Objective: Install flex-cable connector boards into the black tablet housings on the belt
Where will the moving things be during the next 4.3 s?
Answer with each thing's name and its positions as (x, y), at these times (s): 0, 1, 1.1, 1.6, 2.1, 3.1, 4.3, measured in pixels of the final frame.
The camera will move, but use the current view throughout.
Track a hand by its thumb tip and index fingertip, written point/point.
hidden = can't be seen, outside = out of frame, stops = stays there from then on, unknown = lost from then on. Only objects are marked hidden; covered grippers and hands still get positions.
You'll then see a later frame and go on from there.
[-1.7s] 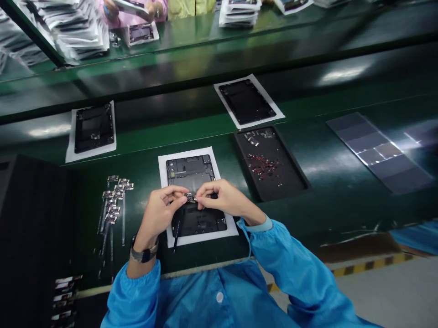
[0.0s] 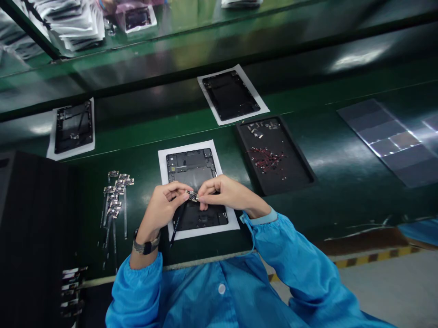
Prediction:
connector board with flex cable: (193, 197) (195, 199) (195, 199) (150, 177) (168, 182) (205, 209) (205, 212)
left hand: (191, 194)/(194, 191) (194, 199)/(194, 196) (194, 199)/(194, 196) (154, 181)/(148, 174) (174, 185)/(167, 177) (207, 210)/(197, 204) (207, 212)/(199, 207)
right hand: (196, 201)/(199, 202) (196, 204)/(198, 204) (195, 203)/(198, 203) (218, 210)/(221, 214) (210, 203)/(207, 208) (209, 211)/(205, 213) (209, 214)/(207, 218)

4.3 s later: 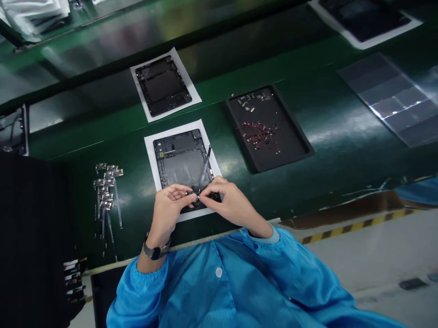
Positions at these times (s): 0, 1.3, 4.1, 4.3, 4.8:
black tablet housing on white sheet: (185, 170) (185, 170) hidden (127, 99) (62, 115)
black tablet housing on white sheet: (163, 86) (163, 86) (191, 174) (191, 182) (191, 182)
connector board with flex cable: (197, 195) (200, 200) (127, 124) stops
right hand: (201, 197)/(199, 201) (201, 199)/(201, 203) (231, 173)/(223, 167) (252, 134)/(243, 131) (250, 122)/(249, 124)

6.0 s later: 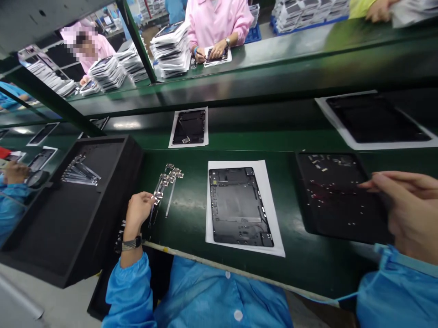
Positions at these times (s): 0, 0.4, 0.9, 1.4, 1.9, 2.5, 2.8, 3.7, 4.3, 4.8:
connector board with flex cable: (156, 197) (149, 195) (159, 195) (154, 189) (205, 198) (242, 202) (243, 204) (241, 205) (242, 201) (202, 188)
small red-wired component: (357, 187) (343, 187) (314, 191) (286, 194) (259, 197) (247, 206) (245, 207) (244, 209) hidden hidden
left hand: (155, 199)/(155, 199) (149, 196)/(149, 196) (159, 195)/(159, 194) (154, 189)/(152, 186) (201, 197)/(197, 187) (243, 202)/(240, 197) (243, 206)/(241, 200) (241, 207)/(239, 202) (240, 203)/(237, 196) (204, 191)/(198, 183)
right hand: (368, 167)/(383, 176) (345, 174)/(358, 177) unknown

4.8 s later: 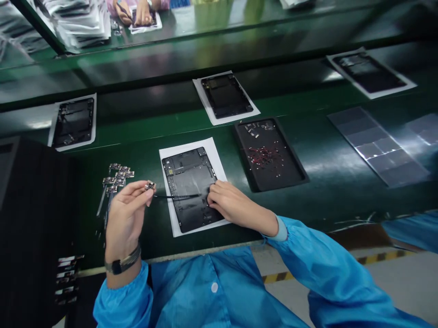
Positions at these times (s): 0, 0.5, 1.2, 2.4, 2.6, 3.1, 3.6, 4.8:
black tablet housing on white sheet: (226, 96) (226, 96) (226, 96) (226, 96) (226, 96) (226, 96) (226, 96) (170, 102)
connector board with flex cable: (151, 187) (179, 207) (205, 210) (206, 214) (207, 214) (206, 215) (206, 216) (153, 125)
left hand: (153, 189)/(145, 182) (187, 209)/(176, 203) (206, 209)/(203, 208) (209, 209)/(205, 207) (210, 210)/(206, 208) (208, 210)/(205, 209) (209, 210)/(206, 209) (170, 153)/(170, 153)
right hand: (210, 202)/(211, 207) (214, 205)/(214, 211) (213, 207)/(211, 211) (211, 211)/(213, 216) (212, 213)/(213, 217) (209, 212)/(210, 216) (209, 211)/(210, 214) (185, 102)/(191, 103)

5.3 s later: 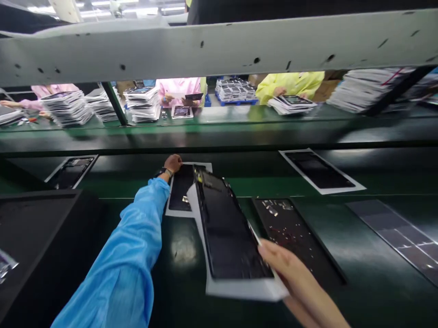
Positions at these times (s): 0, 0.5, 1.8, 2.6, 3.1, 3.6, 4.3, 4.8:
black tablet housing on white sheet: (183, 189) (185, 175) (124, 207) stops
black tablet housing on white sheet: (229, 228) hidden (226, 267) stops
small connector board: hidden hidden (89, 324) outside outside outside outside outside
thin flex cable strip: hidden hidden (118, 282) outside outside outside outside outside
left hand: (186, 163)/(184, 161) (169, 158)/(169, 157) (89, 327)/(97, 304) outside outside outside/(117, 317) outside outside

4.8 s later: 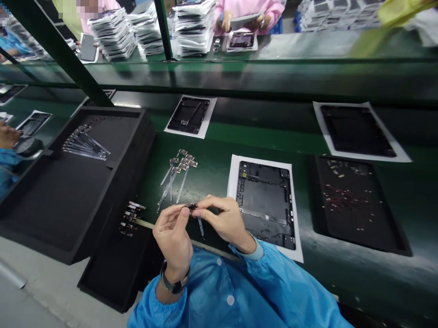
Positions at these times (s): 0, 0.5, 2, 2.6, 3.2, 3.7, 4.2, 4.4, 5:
small connector board: (191, 207) (194, 211) (232, 233) (239, 189) (254, 182) (251, 182) (251, 187) (253, 191) (253, 195)
thin flex cable strip: (201, 226) (205, 226) hidden (262, 208) (256, 208) (248, 205) (248, 214) (246, 215) (244, 216)
small red-wired component: hidden hidden hidden (321, 202) (299, 190) (264, 190) (256, 190) (257, 192) (257, 197)
left hand: (186, 206)/(182, 206) (191, 212)/(188, 214) (229, 227)/(229, 231) (245, 190)/(238, 190) (260, 182)/(255, 184) (254, 183)/(254, 183) (250, 186)/(255, 187) (252, 188)/(257, 191) (250, 191)/(258, 195)
right hand: (189, 210)/(193, 214) (193, 214)/(196, 218) (256, 238)/(236, 237) (323, 202)/(319, 205) (304, 190)/(300, 194) (265, 190)/(264, 192) (259, 190)/(257, 192) (258, 191)/(258, 195) (260, 197)/(259, 201)

